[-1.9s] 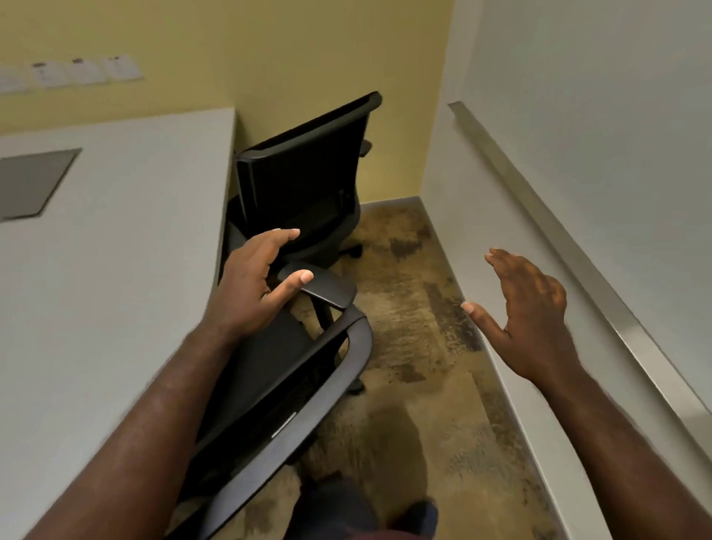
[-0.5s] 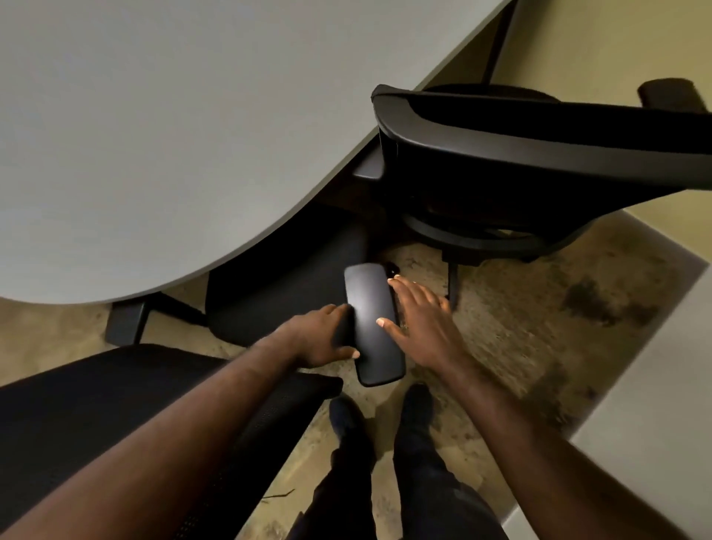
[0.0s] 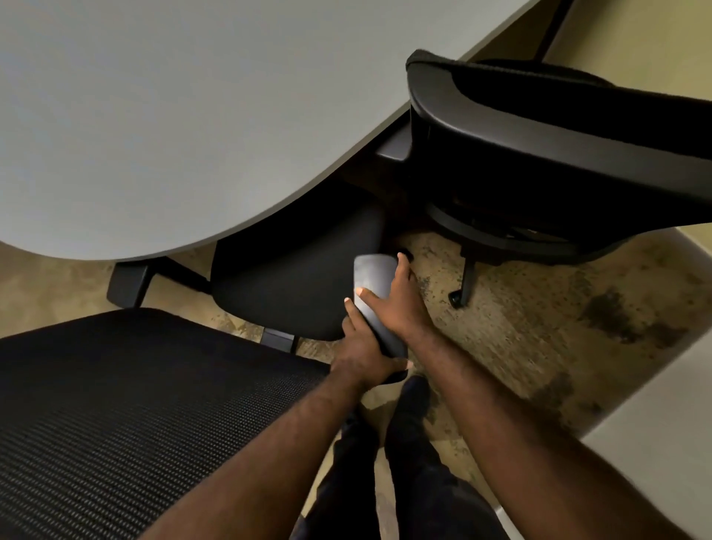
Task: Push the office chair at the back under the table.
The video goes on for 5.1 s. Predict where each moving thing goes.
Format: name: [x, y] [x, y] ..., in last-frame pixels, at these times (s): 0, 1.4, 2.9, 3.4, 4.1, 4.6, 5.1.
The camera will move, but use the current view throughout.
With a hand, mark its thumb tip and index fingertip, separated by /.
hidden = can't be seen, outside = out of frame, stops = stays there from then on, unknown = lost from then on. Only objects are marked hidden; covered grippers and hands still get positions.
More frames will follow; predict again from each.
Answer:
black mesh office chair: [250, 345] [248, 342] [248, 342] [227, 365] [227, 365] [206, 354] [222, 348]
left hand: [412, 364]/[346, 295] [402, 365]/[356, 287] [383, 359]/[339, 293] [306, 315]/[284, 262] outside outside outside
right hand: [358, 286]/[402, 251] [372, 276]/[391, 291] [380, 316]/[416, 292] [335, 312]/[357, 274] outside outside outside

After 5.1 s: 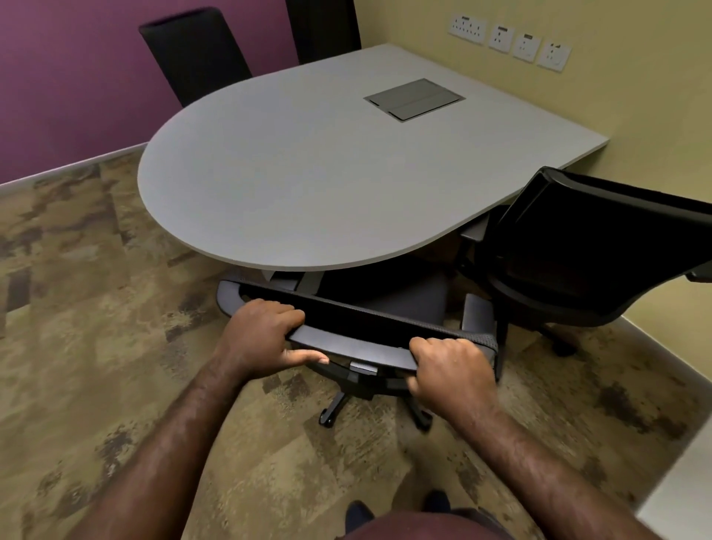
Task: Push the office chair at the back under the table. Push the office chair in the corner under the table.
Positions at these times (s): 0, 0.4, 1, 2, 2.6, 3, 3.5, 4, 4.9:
black mesh office chair: [362, 334] [372, 335] [368, 317] [367, 293] [359, 292] [350, 290] [349, 284] [346, 281] [330, 269]
left hand: [325, 354]/[288, 338] [299, 350]/[300, 343] [327, 301]/[324, 297] [339, 265]/[332, 258] [316, 261]/[314, 251] [306, 255]/[303, 245] [308, 246]/[304, 235] [311, 244]/[308, 236] [560, 179]/[529, 147]
right hand: [413, 385]/[424, 370] [452, 361]/[456, 349] [447, 293]/[452, 283] [444, 241]/[444, 232] [428, 236]/[432, 227] [412, 231]/[420, 224] [412, 224]/[418, 216] [411, 225]/[414, 211] [671, 195]/outside

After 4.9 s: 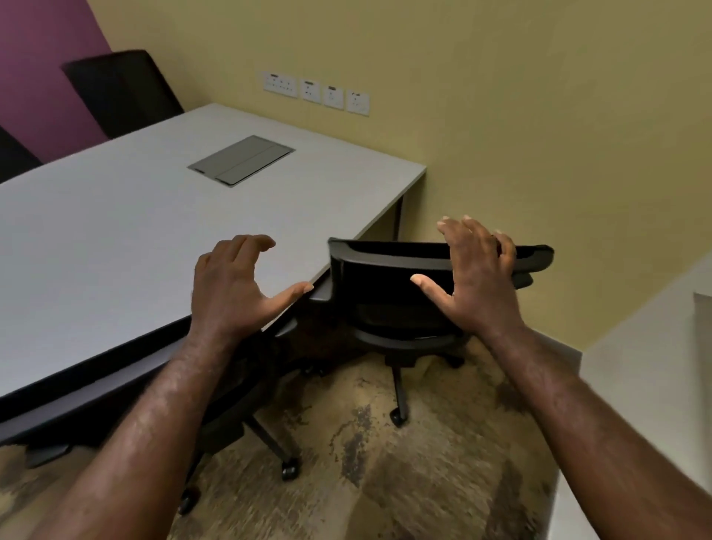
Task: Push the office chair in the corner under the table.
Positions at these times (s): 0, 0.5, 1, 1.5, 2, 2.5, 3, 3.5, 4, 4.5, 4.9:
black mesh office chair: [412, 301] [412, 301] [412, 301] [412, 301] [422, 293] [413, 288] [411, 286] [408, 288] [408, 295] [408, 300] [399, 311]
left hand: [306, 283]/[272, 248] [440, 215]/[409, 188] [498, 161]/[474, 139] [511, 213]/[490, 204] [505, 243]/[484, 235] [516, 247]/[478, 240] [521, 253]/[491, 240] [520, 251]/[485, 238] [507, 237]/[475, 241] [524, 276]/[488, 256] [512, 295]/[477, 273]
right hand: [417, 273]/[442, 224] [532, 214]/[558, 182] [554, 183]/[573, 160] [543, 227]/[548, 207] [507, 262]/[519, 246] [491, 272]/[522, 266] [484, 270]/[520, 271] [490, 266]/[509, 270] [504, 254]/[494, 260] [495, 243]/[497, 254] [488, 258]/[497, 266]

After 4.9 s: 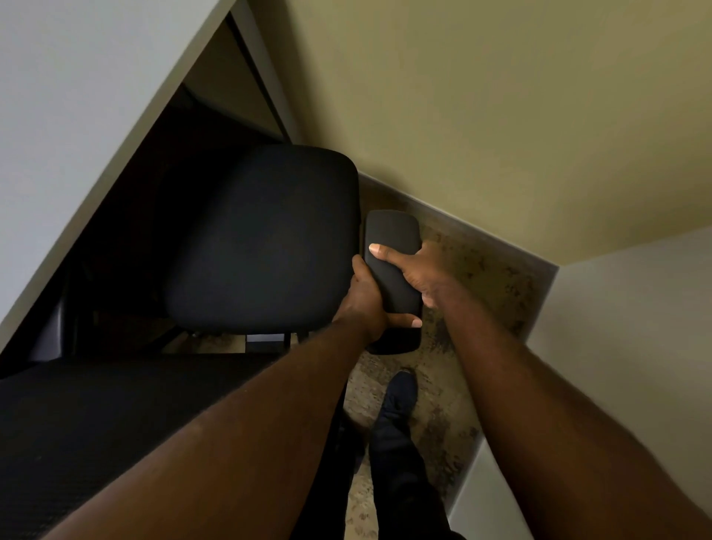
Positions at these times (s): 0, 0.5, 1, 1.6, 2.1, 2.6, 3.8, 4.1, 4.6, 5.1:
black mesh office chair: [228, 334] [234, 339] [221, 355] [221, 355] [226, 335] [253, 327] [245, 220] [237, 204] [206, 192] [188, 190]
left hand: [416, 322]/[363, 254] [414, 318]/[358, 252] [324, 308]/[295, 234] outside outside outside outside outside outside outside
right hand: [372, 243]/[400, 245] [372, 250]/[395, 250] [355, 251]/[386, 179] unknown

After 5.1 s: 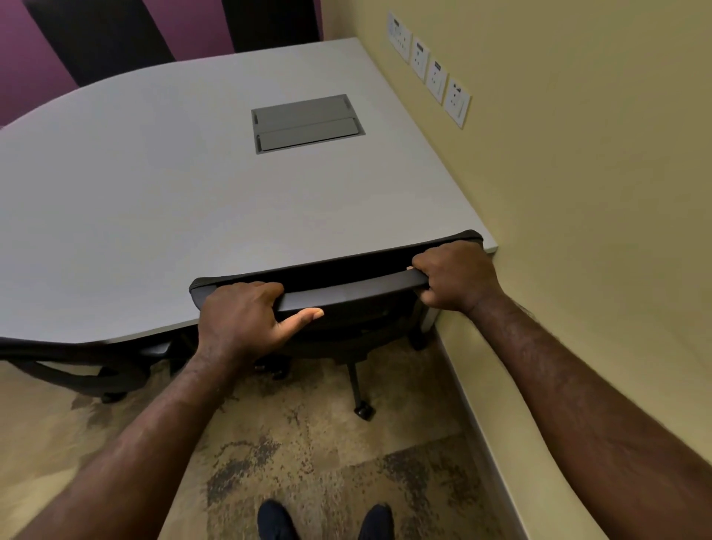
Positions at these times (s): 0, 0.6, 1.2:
left hand: [319, 304]/[264, 316] [335, 295]/[281, 309] [334, 298]/[283, 309]
right hand: [425, 291]/[428, 278] [435, 278]/[434, 265] [412, 280]/[429, 263]

